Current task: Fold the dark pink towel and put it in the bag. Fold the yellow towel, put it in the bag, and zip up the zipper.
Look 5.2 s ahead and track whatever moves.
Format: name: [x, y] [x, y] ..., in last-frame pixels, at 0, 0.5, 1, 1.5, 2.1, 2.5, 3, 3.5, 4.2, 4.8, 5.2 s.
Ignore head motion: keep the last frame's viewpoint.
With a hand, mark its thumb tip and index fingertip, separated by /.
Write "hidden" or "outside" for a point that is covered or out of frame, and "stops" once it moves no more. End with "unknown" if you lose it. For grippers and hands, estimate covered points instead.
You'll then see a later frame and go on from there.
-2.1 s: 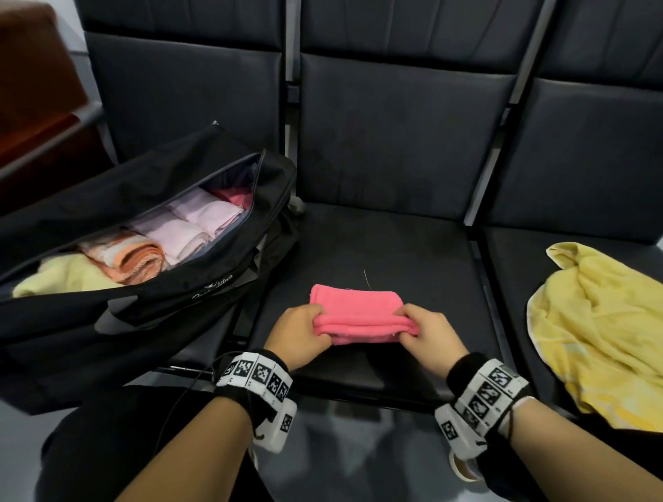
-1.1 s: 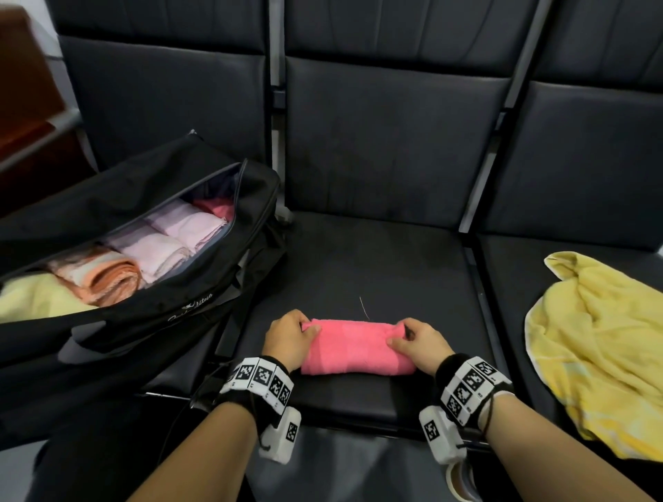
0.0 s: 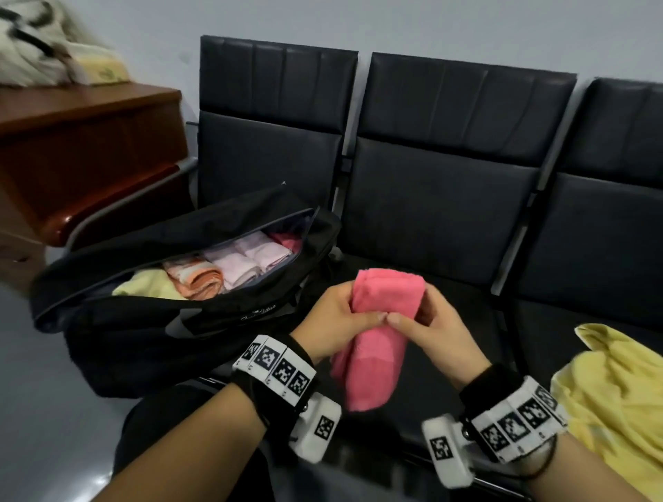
dark pink towel: [378, 337] [308, 279] [278, 261] [253, 252] [257, 259] [252, 251] stops
yellow towel with white trim: [616, 398] [616, 398] [616, 398] [616, 398] [616, 398] [616, 398] [616, 398] [649, 435] [632, 423] [505, 387] [483, 393]
black duffel bag: [186, 295] [186, 295] [207, 296] [207, 287] [186, 279] stops
left hand: [385, 319]/[387, 295] [297, 253]/[298, 245] [218, 237]/[222, 228] [203, 221]/[202, 196] [225, 252]/[229, 244] [275, 243]/[281, 236] [524, 334]/[534, 328] [581, 438]/[580, 431] [578, 338]/[585, 367] [410, 316]/[425, 319] [397, 336]/[411, 314]
right hand: [388, 319]/[399, 281] [305, 272]/[308, 258] [272, 249]/[274, 239] [253, 242]/[260, 219] [245, 269]/[242, 247] [308, 253]/[305, 230] [593, 385]/[590, 354] [597, 476]/[593, 442] [580, 369]/[577, 365] [439, 323]/[435, 291] [415, 325]/[415, 329]

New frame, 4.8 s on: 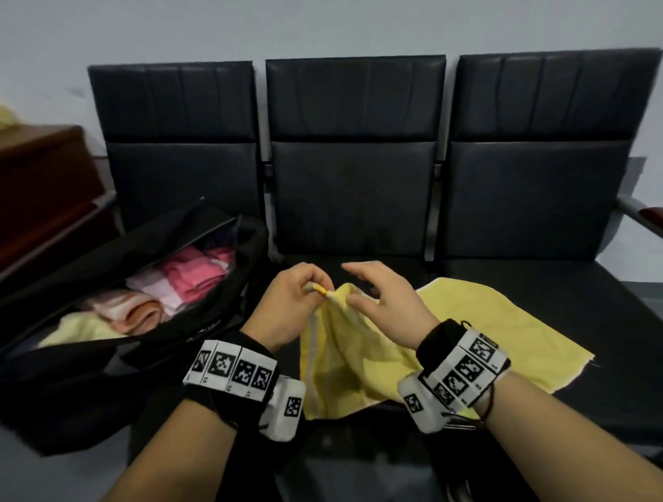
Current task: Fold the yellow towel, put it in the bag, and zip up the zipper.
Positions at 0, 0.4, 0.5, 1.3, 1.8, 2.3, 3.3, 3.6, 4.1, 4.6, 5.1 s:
yellow towel with white trim: [425, 336] [400, 350] [404, 352] [338, 339] [355, 349] [341, 375] [343, 307] [358, 361] [359, 367] [352, 375] [333, 362]
left hand: [323, 295]/[332, 294] [314, 316]/[321, 292] [326, 321]/[329, 300] [222, 240]/[234, 245] [258, 263]/[268, 256] [340, 290]/[356, 285] [262, 212]/[271, 210] [325, 265]/[337, 253] [352, 289]/[355, 280] [348, 306]/[368, 286] [317, 269]/[332, 257]
right hand: [349, 295]/[342, 268] [327, 302]/[327, 305] [332, 301]/[330, 305] [387, 311]/[399, 319] [376, 270]/[380, 282] [339, 287]/[340, 294] [418, 257]/[405, 252] [413, 286]/[393, 280] [356, 301]/[357, 301] [348, 297]/[358, 297] [357, 345]/[369, 348]

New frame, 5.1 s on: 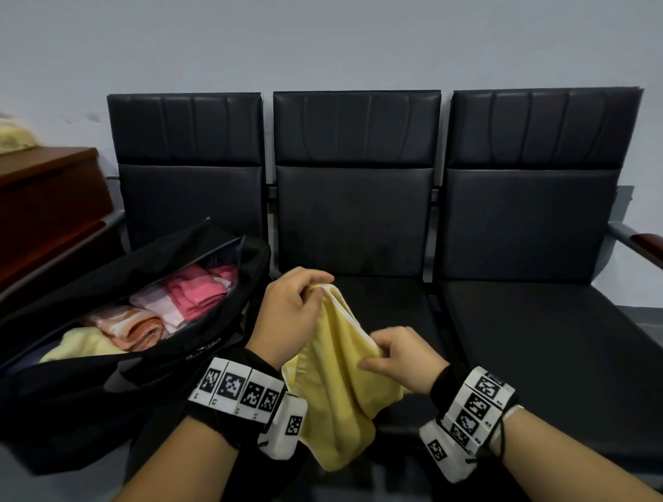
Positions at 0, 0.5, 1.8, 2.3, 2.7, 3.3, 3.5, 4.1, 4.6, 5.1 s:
yellow towel with white trim: [334, 378] [308, 350] [338, 374] [348, 224] [351, 365] [354, 374] [354, 365] [353, 366] [366, 373] [324, 368]
left hand: [319, 287]/[334, 277] [253, 258]/[267, 245] [230, 234]/[240, 228] [238, 210]/[250, 204] [255, 383]/[268, 379] [276, 352]/[280, 347] [280, 330]/[285, 326] [282, 350]/[280, 337] [286, 381]/[298, 375] [296, 357]/[299, 361]
right hand: [357, 364]/[369, 366] [395, 383]/[399, 371] [451, 240]/[449, 242] [455, 211]/[451, 206] [434, 376]/[439, 378] [427, 343]/[427, 338] [421, 328]/[422, 323] [413, 345]/[422, 340] [434, 372]/[441, 376] [331, 345]/[333, 334]

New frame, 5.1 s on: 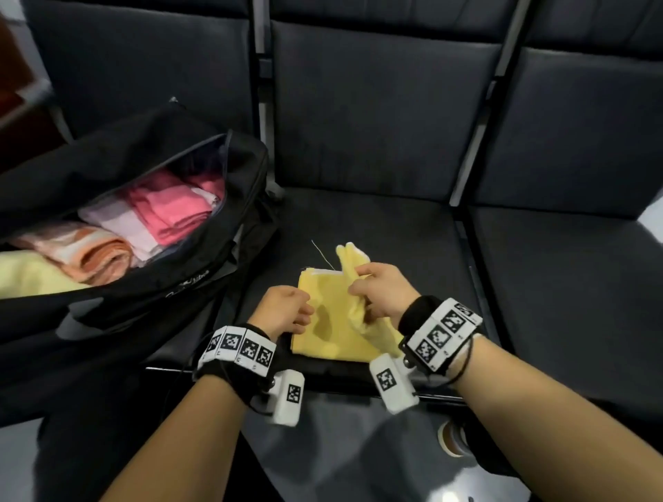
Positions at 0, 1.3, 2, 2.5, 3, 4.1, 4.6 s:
yellow towel with white trim: [342, 313] [342, 303] [345, 303] [363, 321] [362, 321] [296, 307] [153, 235]
left hand: [306, 297]/[310, 302] [342, 355]/[340, 327] [322, 330]/[328, 330] [319, 322]/[318, 314] [321, 309]/[317, 310] [312, 297]/[313, 272] [157, 220]/[162, 217]
right hand: [353, 289]/[353, 273] [371, 360]/[351, 344] [377, 342]/[365, 329] [394, 320]/[397, 312] [386, 313]/[390, 299] [306, 270]/[306, 208] [171, 251]/[183, 222]

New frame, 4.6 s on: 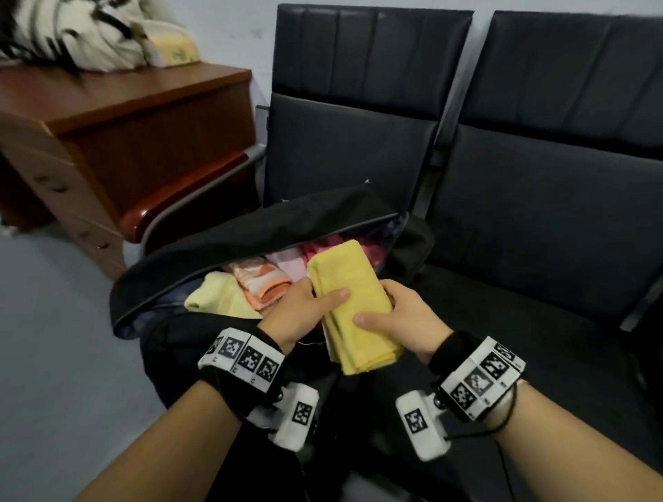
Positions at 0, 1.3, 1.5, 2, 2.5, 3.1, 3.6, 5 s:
yellow towel with white trim: [353, 306] [272, 268] [272, 268] [272, 268] [272, 268] [272, 268] [272, 268] hidden
black duffel bag: [264, 295] [264, 295] [279, 296] [277, 297] [272, 287] [279, 284] stops
left hand: [347, 288]/[345, 282] [198, 271]/[204, 264] [151, 295]/[161, 294] [157, 331]/[167, 330] [142, 310]/[140, 307] [155, 289]/[158, 280] [147, 290]/[156, 284] [236, 289]/[232, 264]
right hand: [353, 319]/[363, 292] [251, 292]/[251, 279] [216, 320]/[220, 306] [220, 339]/[227, 330] [192, 332]/[206, 313] [149, 298]/[160, 274] [142, 294]/[157, 280] [281, 265]/[285, 272]

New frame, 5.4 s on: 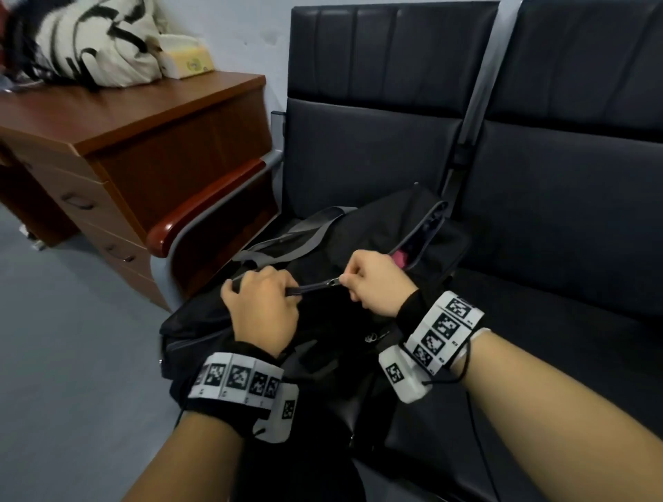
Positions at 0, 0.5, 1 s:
black duffel bag: [316, 300] [316, 299] [337, 276]
left hand: [295, 292]/[298, 293] [357, 268]/[356, 261] [397, 243]/[393, 245]
right hand: [340, 275]/[349, 282] [425, 238]/[433, 246] [443, 219]/[453, 226]

